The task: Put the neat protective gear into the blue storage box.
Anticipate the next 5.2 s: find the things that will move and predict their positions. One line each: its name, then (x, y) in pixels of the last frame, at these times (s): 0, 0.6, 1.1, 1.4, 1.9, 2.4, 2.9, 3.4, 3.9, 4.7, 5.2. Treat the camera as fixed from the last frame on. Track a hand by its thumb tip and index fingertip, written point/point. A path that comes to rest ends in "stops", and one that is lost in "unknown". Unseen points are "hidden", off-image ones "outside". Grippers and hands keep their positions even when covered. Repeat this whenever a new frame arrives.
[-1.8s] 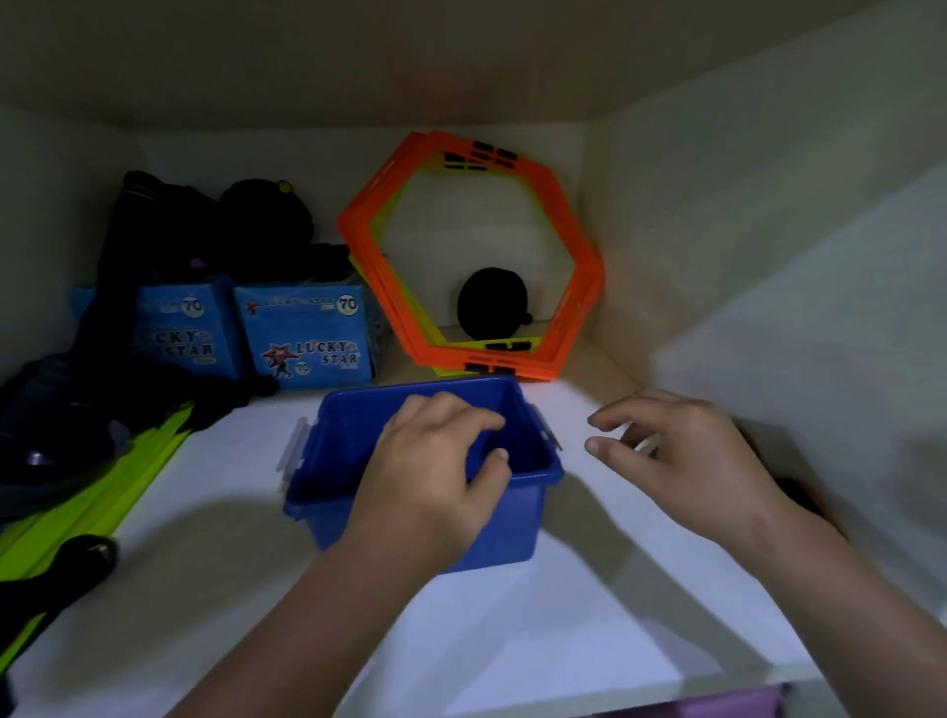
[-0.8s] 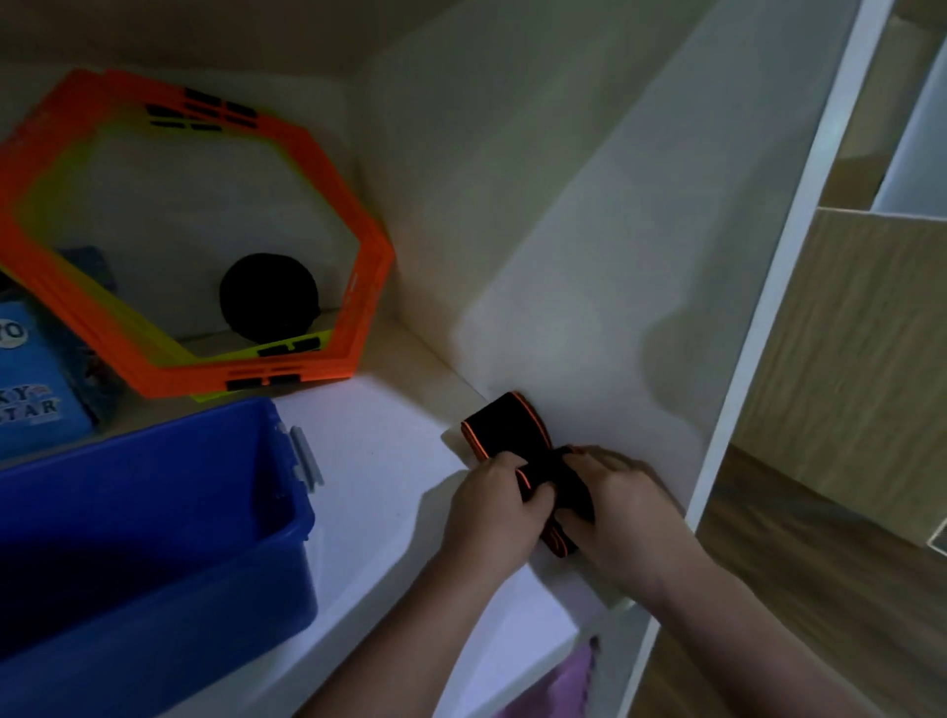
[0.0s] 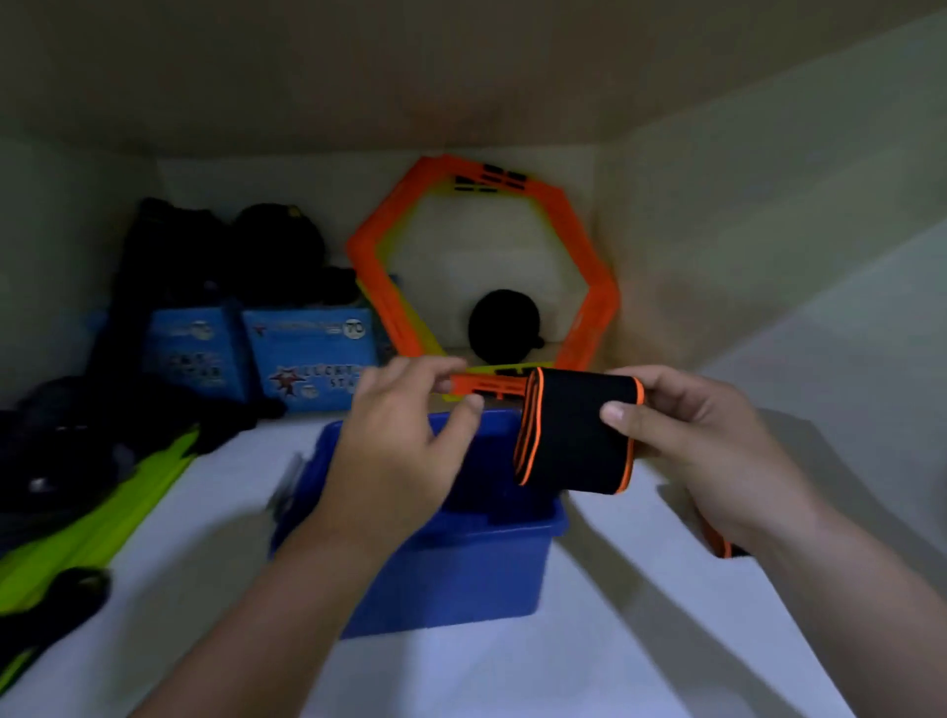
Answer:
black wrap with orange trim: (579, 431) (398, 469) (385, 473) (385, 527) (387, 560) (392, 516) stops
black wrap with orange trim: (722, 539) (722, 539) (722, 539) (722, 539) (722, 539) (722, 539) (722, 539) (722, 539) (722, 539) (742, 495) (637, 391)
blue plastic storage box: (429, 526) (425, 527) (428, 521) (440, 506) (431, 506) (434, 508) (443, 509) (438, 501) stops
left hand: (470, 396)/(465, 365) (297, 506)/(249, 431) (296, 511)/(241, 415) (306, 560)/(240, 474) (305, 564)/(240, 490) (319, 494)/(283, 436) (324, 478)/(306, 441) (377, 423)/(351, 396) (697, 440)/(682, 402) (725, 494)/(721, 468) (613, 358)/(595, 314)
right hand: (612, 415)/(599, 389) (416, 443)/(413, 422) (399, 449)/(401, 434) (401, 496)/(398, 489) (395, 530)/(399, 512) (429, 517)/(455, 543) (434, 498)/(465, 525) (519, 430)/(516, 426) (734, 455)/(716, 423) (741, 528)/(766, 457) (644, 400)/(655, 351)

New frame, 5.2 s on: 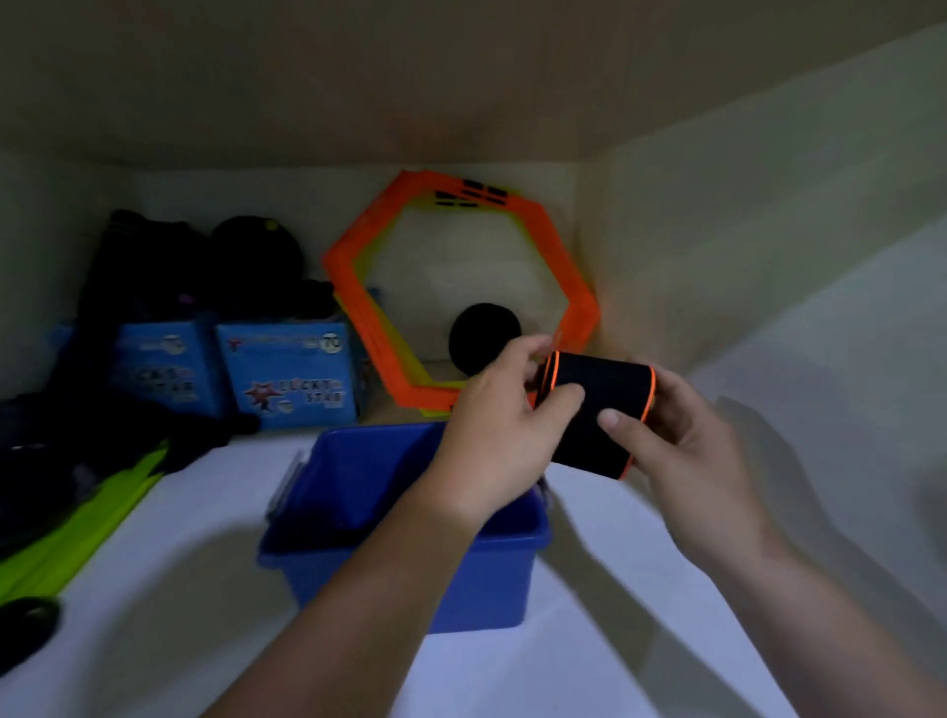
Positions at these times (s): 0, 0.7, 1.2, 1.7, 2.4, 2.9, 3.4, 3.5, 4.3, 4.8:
black wrap with orange trim: (596, 413) (406, 456) (428, 464) (421, 515) (451, 556) (451, 556) (451, 556) (451, 556) (451, 556) hidden
blue plastic storage box: (407, 530) (410, 535) (400, 470) (400, 483) (398, 481) (408, 472) (431, 550) (433, 551) (428, 555) (408, 553)
left hand: (574, 379)/(558, 334) (304, 461)/(282, 440) (282, 440)/(271, 408) (277, 465)/(270, 422) (278, 464)/(270, 423) (290, 447)/(277, 426) (307, 491)/(313, 498) (308, 491)/(312, 496) (293, 477)/(297, 510) (287, 487)/(304, 498)
right hand: (607, 420)/(618, 370) (433, 449)/(429, 405) (449, 454)/(457, 407) (456, 492)/(453, 429) (463, 459)/(455, 423) (503, 454)/(525, 416) (529, 495)/(545, 471) (528, 495)/(545, 473) (469, 458)/(483, 416) (266, 605)/(265, 593)

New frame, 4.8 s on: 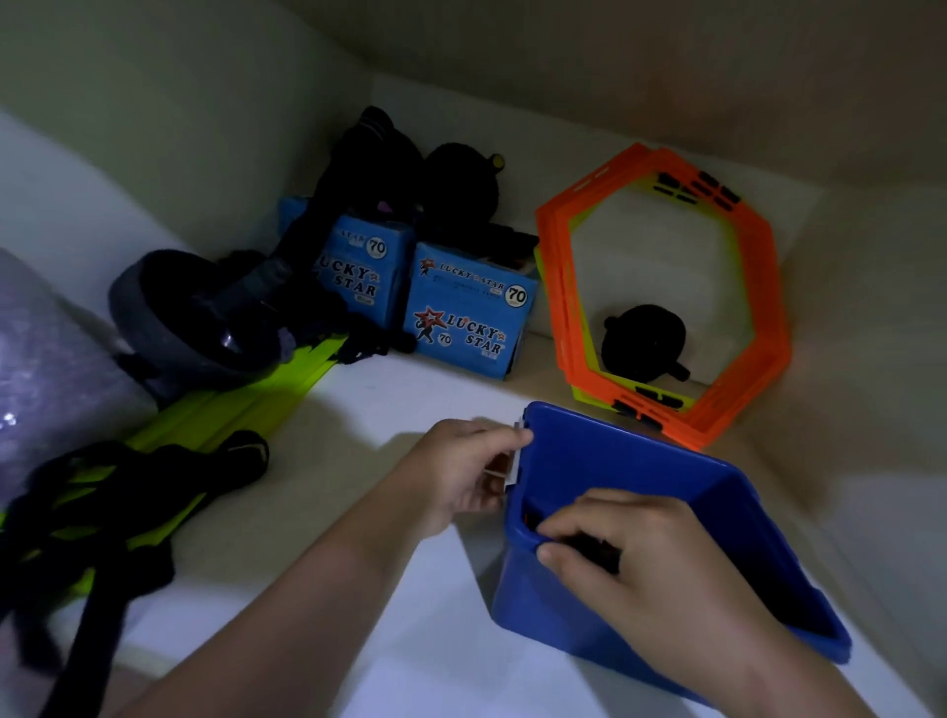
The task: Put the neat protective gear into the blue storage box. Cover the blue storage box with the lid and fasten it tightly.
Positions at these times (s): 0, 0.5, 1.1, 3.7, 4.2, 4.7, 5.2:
blue plastic storage box: (651, 551) (649, 547) (652, 542) hidden (623, 606) stops
right hand: (545, 549)/(535, 535) (547, 559)/(538, 560) (546, 561)/(535, 561) unknown

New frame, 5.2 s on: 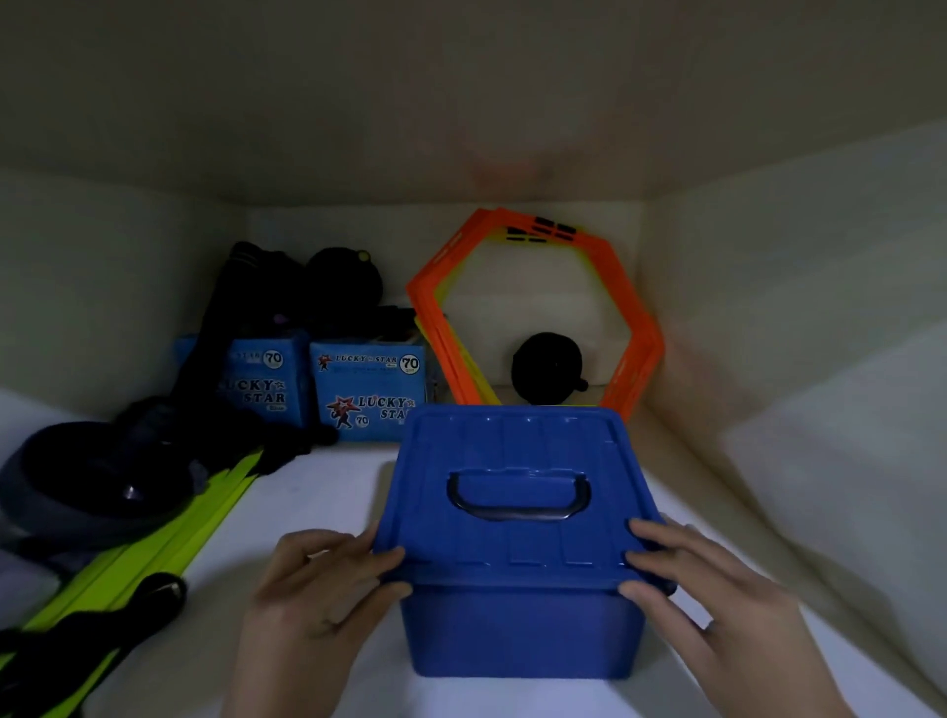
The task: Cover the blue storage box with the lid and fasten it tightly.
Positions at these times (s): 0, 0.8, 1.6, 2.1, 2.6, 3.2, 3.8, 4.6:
blue lid with black handle: (519, 493) (520, 517) (495, 521) (494, 520) (495, 521) (539, 516) stops
left hand: (401, 593)/(397, 552) (368, 576)/(380, 531) (384, 513)/(408, 517) (401, 503)/(425, 512) (422, 507)/(420, 518) (604, 529)/(577, 466) (619, 547)/(590, 474) (537, 518)/(501, 464)
right hand: (633, 588)/(631, 567) (617, 585)/(612, 560) (447, 548)/(450, 484) (446, 551)/(449, 484) (447, 548)/(449, 489) (661, 528)/(629, 529) (643, 496)/(605, 502) (645, 523)/(647, 474)

